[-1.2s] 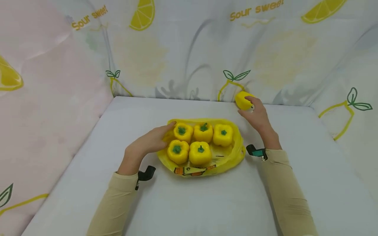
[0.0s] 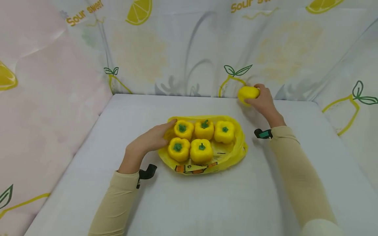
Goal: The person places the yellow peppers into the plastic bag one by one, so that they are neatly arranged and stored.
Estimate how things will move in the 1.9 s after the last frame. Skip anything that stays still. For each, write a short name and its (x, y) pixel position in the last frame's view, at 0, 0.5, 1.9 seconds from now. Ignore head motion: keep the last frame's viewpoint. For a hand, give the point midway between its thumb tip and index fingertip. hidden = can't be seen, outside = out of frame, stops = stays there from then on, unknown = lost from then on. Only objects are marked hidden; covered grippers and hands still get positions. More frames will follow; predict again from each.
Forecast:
yellow bell pepper: (249, 96) (250, 95) (224, 149)
right hand: (248, 92) (249, 92) (221, 150)

